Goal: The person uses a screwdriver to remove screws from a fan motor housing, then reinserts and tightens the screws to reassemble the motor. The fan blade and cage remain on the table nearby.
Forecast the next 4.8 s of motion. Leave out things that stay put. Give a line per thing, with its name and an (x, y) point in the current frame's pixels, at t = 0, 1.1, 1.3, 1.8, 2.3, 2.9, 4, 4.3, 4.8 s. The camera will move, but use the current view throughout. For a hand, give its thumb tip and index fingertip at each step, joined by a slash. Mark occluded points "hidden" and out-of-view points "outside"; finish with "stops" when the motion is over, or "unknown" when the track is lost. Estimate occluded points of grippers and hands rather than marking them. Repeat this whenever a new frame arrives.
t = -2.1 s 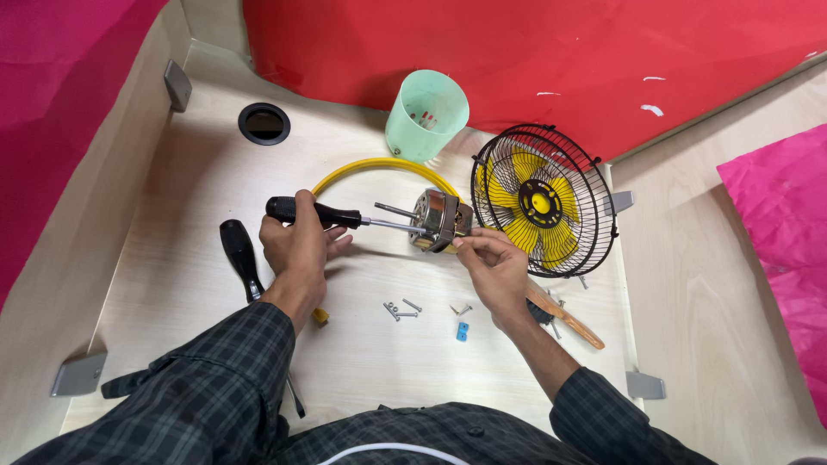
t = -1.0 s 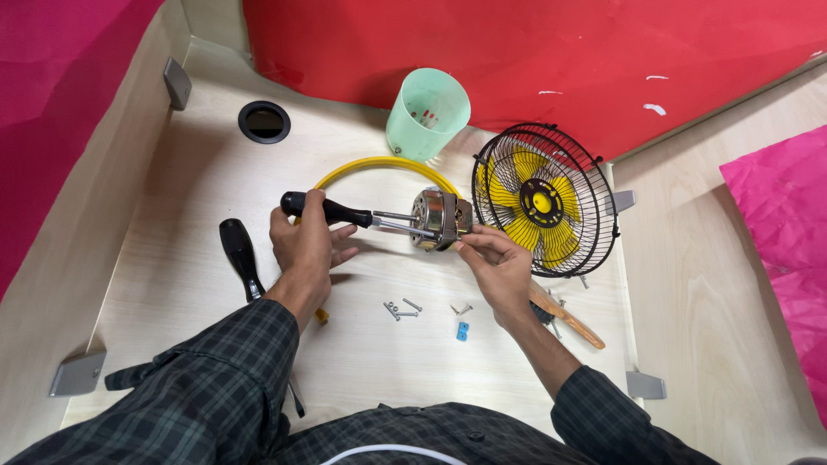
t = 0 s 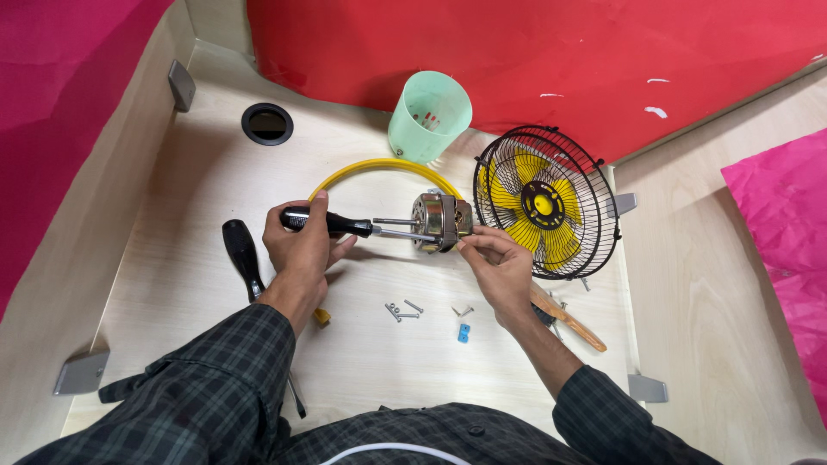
left hand: (324, 200)/(316, 206) (329, 208)/(311, 205) (333, 197)/(316, 199) (334, 192)/(316, 200) (323, 195)/(307, 188) (320, 197)/(330, 202) (311, 205)/(314, 207) stops

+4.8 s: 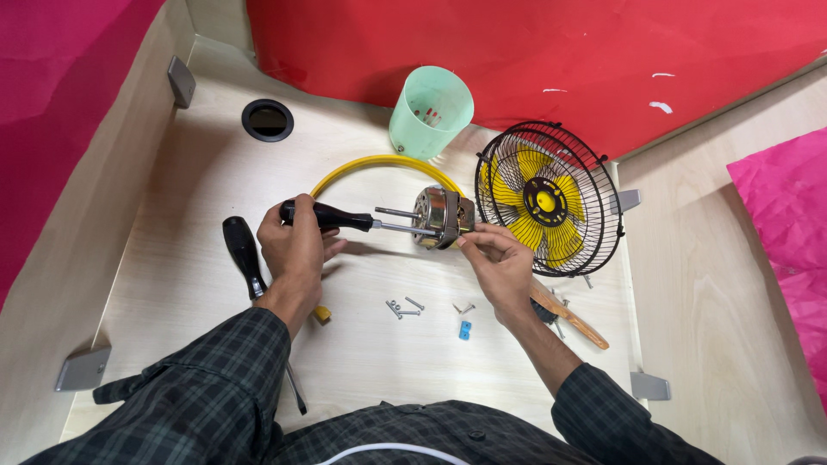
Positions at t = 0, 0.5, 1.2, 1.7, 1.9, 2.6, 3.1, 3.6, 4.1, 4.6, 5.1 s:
black-handled Phillips screwdriver: (355, 221) (355, 221) (356, 220) (355, 220) (355, 221) (356, 224) (354, 226) (352, 222) (349, 243) (366, 262) (366, 286)
metal fan motor: (442, 218) (442, 218) (441, 218) (442, 218) (441, 217) (441, 216) (440, 214) (441, 214) (439, 213) (429, 223) (417, 226)
left hand: (309, 205)/(312, 207) (310, 204)/(308, 206) (315, 197)/(308, 198) (315, 199)/(309, 197) (315, 200)/(309, 196) (311, 202)/(310, 197) (315, 211)/(306, 207) (306, 207)/(278, 199) (320, 201)/(299, 203) (350, 199)/(335, 203) (397, 203)/(389, 240)
right hand: (463, 243)/(462, 238) (463, 240)/(463, 235) (462, 242)/(462, 237) (467, 237)/(463, 237) (464, 241)/(462, 236) (464, 239)/(462, 234) (464, 236)/(463, 233) (427, 224)/(475, 194) (417, 222)/(448, 192) (454, 205)/(438, 211) (448, 203)/(419, 211)

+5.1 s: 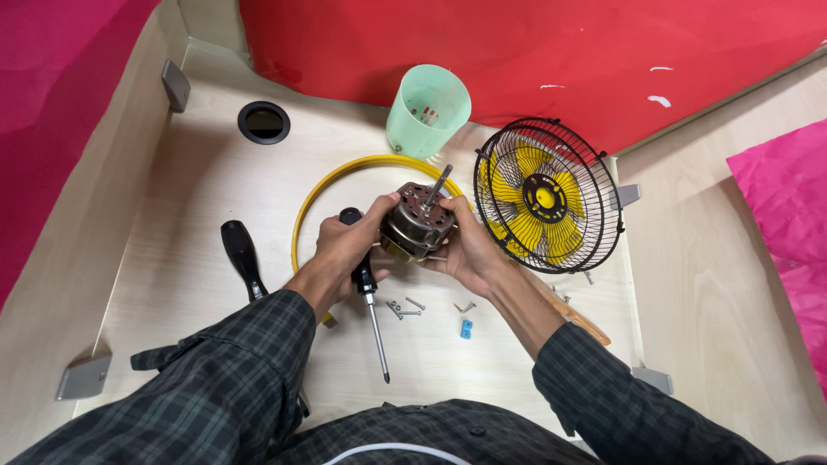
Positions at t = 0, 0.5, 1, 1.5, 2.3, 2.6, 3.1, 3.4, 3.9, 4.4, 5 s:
black-handled Phillips screwdriver: (366, 283) (349, 292) (340, 277) (343, 290) stops
metal fan motor: (416, 223) (402, 232) (385, 217) (393, 222) stops
long silver screw: (415, 304) (415, 304) (415, 304) (415, 304) (411, 296) (417, 284) (423, 238) (418, 237) (419, 243) (414, 244) hidden
left hand: (396, 200)/(388, 237) (387, 228)/(368, 242) (394, 216)/(350, 196) (411, 234)/(362, 211) (415, 244)/(363, 218) (412, 240)/(360, 214) (409, 233)/(354, 208) (411, 241)/(355, 213) (398, 235)/(358, 218) (394, 233)/(360, 224) (395, 235)/(365, 232)
right hand: (446, 200)/(418, 209) (433, 217)/(414, 220) (422, 236)/(413, 222) (431, 236)/(426, 235) (416, 301)/(420, 294) (417, 292)/(421, 286) (432, 238)/(429, 236) (428, 244)/(428, 230) (435, 246)/(432, 238) (429, 247)/(430, 238) (411, 253)/(422, 233)

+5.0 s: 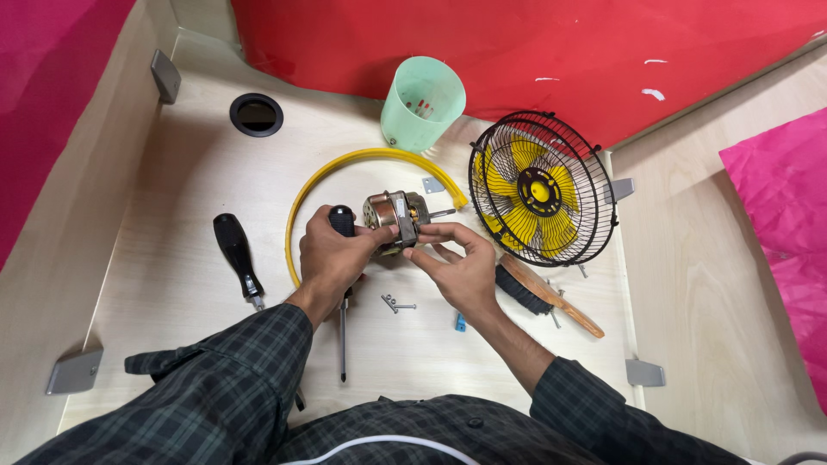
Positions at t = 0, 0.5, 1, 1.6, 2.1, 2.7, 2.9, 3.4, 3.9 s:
black-handled Phillips screwdriver: (342, 293) (344, 285) (332, 281) (326, 281) (328, 268) stops
small silver nut: (388, 296) (388, 296) (388, 296) (388, 296) (393, 299) (390, 289) (375, 260) (376, 229) (371, 230)
left hand: (393, 234)/(363, 230) (358, 211)/(344, 218) (357, 235)/(322, 209) (349, 233)/(343, 218) (389, 301)/(389, 295) (388, 292)/(384, 285) (375, 266)/(369, 262) (373, 235)/(372, 235) (368, 236)/(365, 229)

